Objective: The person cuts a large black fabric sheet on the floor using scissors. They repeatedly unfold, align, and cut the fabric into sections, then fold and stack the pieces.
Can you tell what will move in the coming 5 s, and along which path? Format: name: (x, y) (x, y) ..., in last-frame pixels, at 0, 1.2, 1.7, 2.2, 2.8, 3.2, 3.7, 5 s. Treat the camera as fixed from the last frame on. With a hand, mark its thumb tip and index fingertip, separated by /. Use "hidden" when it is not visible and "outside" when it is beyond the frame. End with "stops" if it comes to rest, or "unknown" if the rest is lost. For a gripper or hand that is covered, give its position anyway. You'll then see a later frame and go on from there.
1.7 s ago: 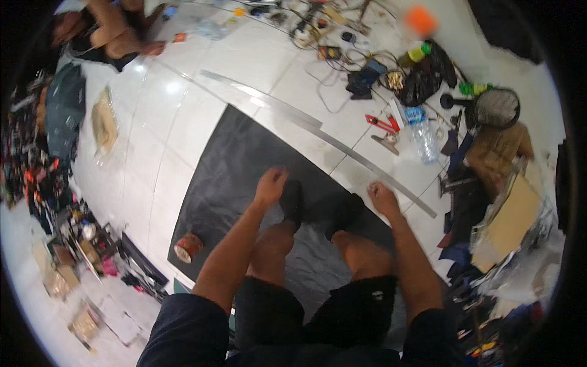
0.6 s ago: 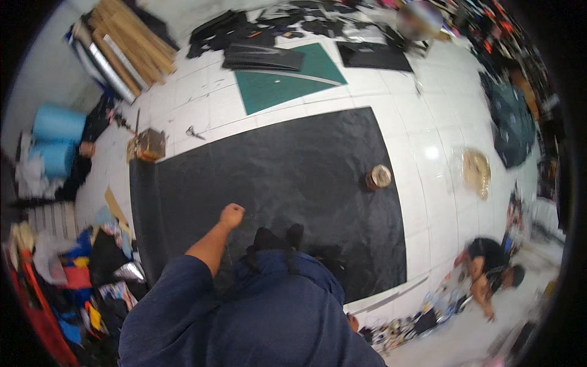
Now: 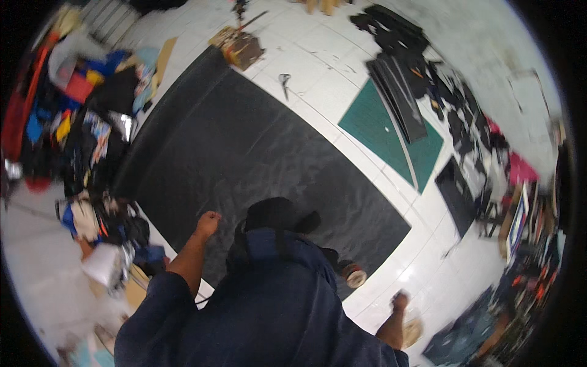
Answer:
large black fabric sheet on a roll: (197, 128) (223, 141) (225, 147) (192, 134) (158, 153) (161, 176) (162, 182) (262, 269)
left hand: (218, 217)/(219, 219) (312, 153)/(309, 161) (288, 151)/(291, 154) (184, 152)/(188, 157) (161, 150)/(167, 150) (166, 218)/(167, 218) (166, 223)/(169, 222) (299, 348)/(300, 349)
right hand: (401, 290)/(396, 295) (287, 119)/(292, 116) (262, 97)/(263, 102) (232, 69)/(235, 73) (183, 120)/(181, 122) (209, 116)/(214, 113) (224, 114)/(229, 105) (372, 289)/(379, 274)

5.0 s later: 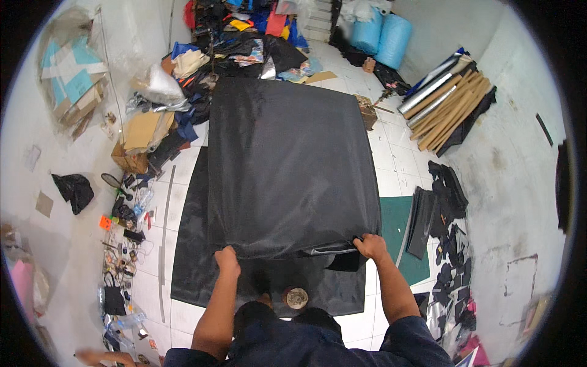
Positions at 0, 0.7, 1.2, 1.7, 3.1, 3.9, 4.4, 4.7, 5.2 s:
large black fabric sheet on a roll: (292, 170) (310, 253) (295, 259) (284, 255) (278, 258) (285, 262) (287, 256) (289, 253) (292, 252)
left hand: (232, 249)/(232, 250) (214, 361)/(212, 358) (222, 321)/(225, 318) (238, 295)/(237, 292) (186, 290)/(184, 286) (213, 285)/(205, 285) (235, 291)/(238, 293) (240, 290)/(243, 292) (241, 290)/(243, 291)
right hand: (356, 241)/(363, 242) (342, 357)/(350, 353) (335, 329)/(337, 325) (329, 303)/(328, 297) (324, 308)/(323, 301) (347, 297)/(347, 292) (308, 308)/(312, 304) (295, 300)/(301, 293) (293, 295)/(300, 292)

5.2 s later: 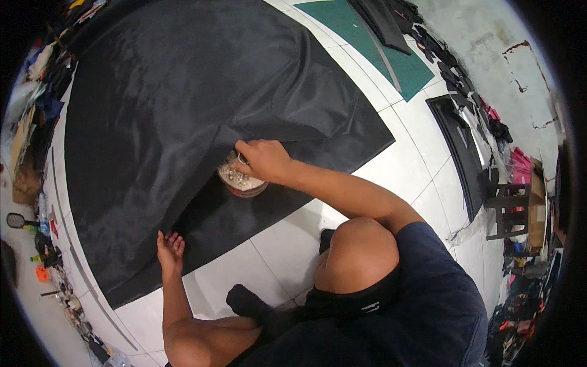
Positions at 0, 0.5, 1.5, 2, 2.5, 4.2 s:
large black fabric sheet on a roll: (197, 106) (204, 127) (243, 107) (242, 117) (249, 117) (240, 150)
red cement-filled can weight: (243, 176) (280, 238) (294, 260) stops
left hand: (158, 231)/(170, 232) (172, 238)/(178, 240) (155, 254)/(160, 254) (157, 272)/(160, 272) (168, 274)/(165, 274) (171, 284)/(163, 277)
right hand: (235, 167)/(244, 152) (277, 242)/(283, 230) (383, 120)/(380, 128) (384, 134)/(390, 136) (384, 138)/(391, 140) (383, 130)/(383, 128)

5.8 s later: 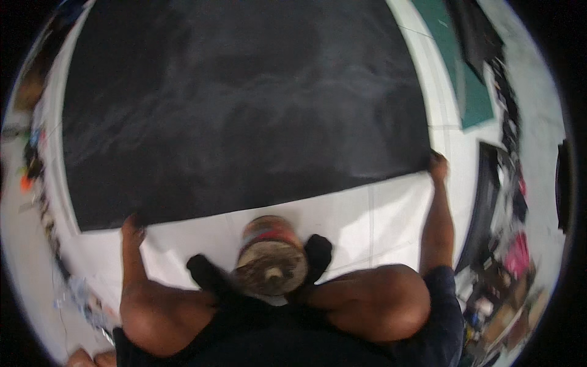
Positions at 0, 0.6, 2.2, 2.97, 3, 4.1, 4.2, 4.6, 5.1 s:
large black fabric sheet on a roll: (243, 96) (260, 93) (231, 97) outside stops
red cement-filled can weight: (271, 257) (271, 257) (281, 227) (282, 170) stops
left hand: (143, 223)/(140, 213) (136, 209)/(139, 206) (142, 212)/(146, 211) (170, 247)/(160, 232) (178, 262)/(167, 243) (487, 11)/(467, 15) outside unknown
right hand: (430, 154)/(433, 152) (444, 159)/(445, 155) (288, 238)/(294, 226) (305, 243)/(316, 201) (313, 257)/(328, 210) unknown

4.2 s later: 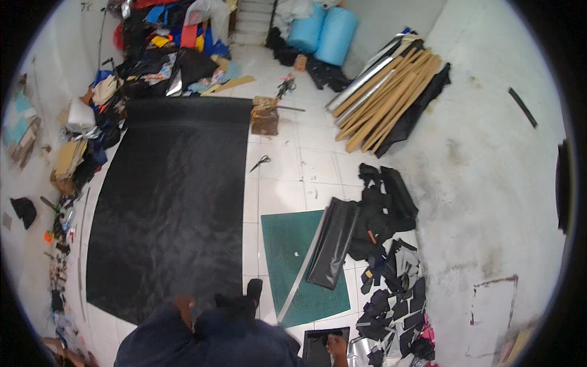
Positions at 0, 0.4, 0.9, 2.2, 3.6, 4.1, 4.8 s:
large black fabric sheet on a roll: (174, 202) (174, 202) (174, 202) (174, 202) (214, 191) (195, 185) (195, 182)
left hand: (194, 300)/(191, 301) (268, 214)/(263, 215) (244, 251)/(241, 257) (243, 213)/(246, 217) (243, 198)/(244, 198) (243, 195)/(244, 195) (245, 186)/(243, 185)
right hand: (329, 336)/(328, 340) (353, 294)/(352, 300) (346, 147)/(346, 148) (242, 153)/(243, 154) (237, 160)/(233, 154) (245, 183)/(242, 183) (245, 178)/(243, 179)

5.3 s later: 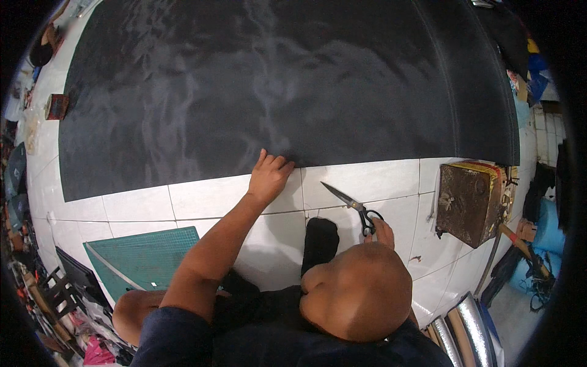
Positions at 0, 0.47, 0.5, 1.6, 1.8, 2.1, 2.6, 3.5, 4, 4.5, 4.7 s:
large black fabric sheet on a roll: (280, 78) (275, 81) (277, 81) (287, 77) (288, 75) (289, 70) (283, 67) (276, 43) (280, 54) (278, 44) (276, 43)
large black-handled scissors: (356, 206) (343, 207) (345, 208) (303, 199) (302, 196) (302, 190) (299, 170) (293, 135) (294, 104) (289, 70) (285, 61)
left hand: (286, 171)/(292, 163) (287, 171)/(292, 163) (288, 171)/(292, 163) (293, 168)/(293, 165) (291, 170)/(292, 165) (290, 171)/(291, 166) (290, 172)/(291, 167) (287, 188)/(286, 168) (289, 190)/(287, 168) (289, 196)/(289, 172) (288, 197)/(288, 174)
right hand: (367, 236)/(375, 219) (353, 239)/(358, 229) (349, 242)/(355, 233) (295, 218)/(301, 226) (295, 217)/(302, 225) (294, 214)/(301, 220) (292, 190)/(299, 201) (285, 149)/(291, 165) (285, 115)/(293, 134) (280, 75)/(288, 95) (277, 67)/(286, 84)

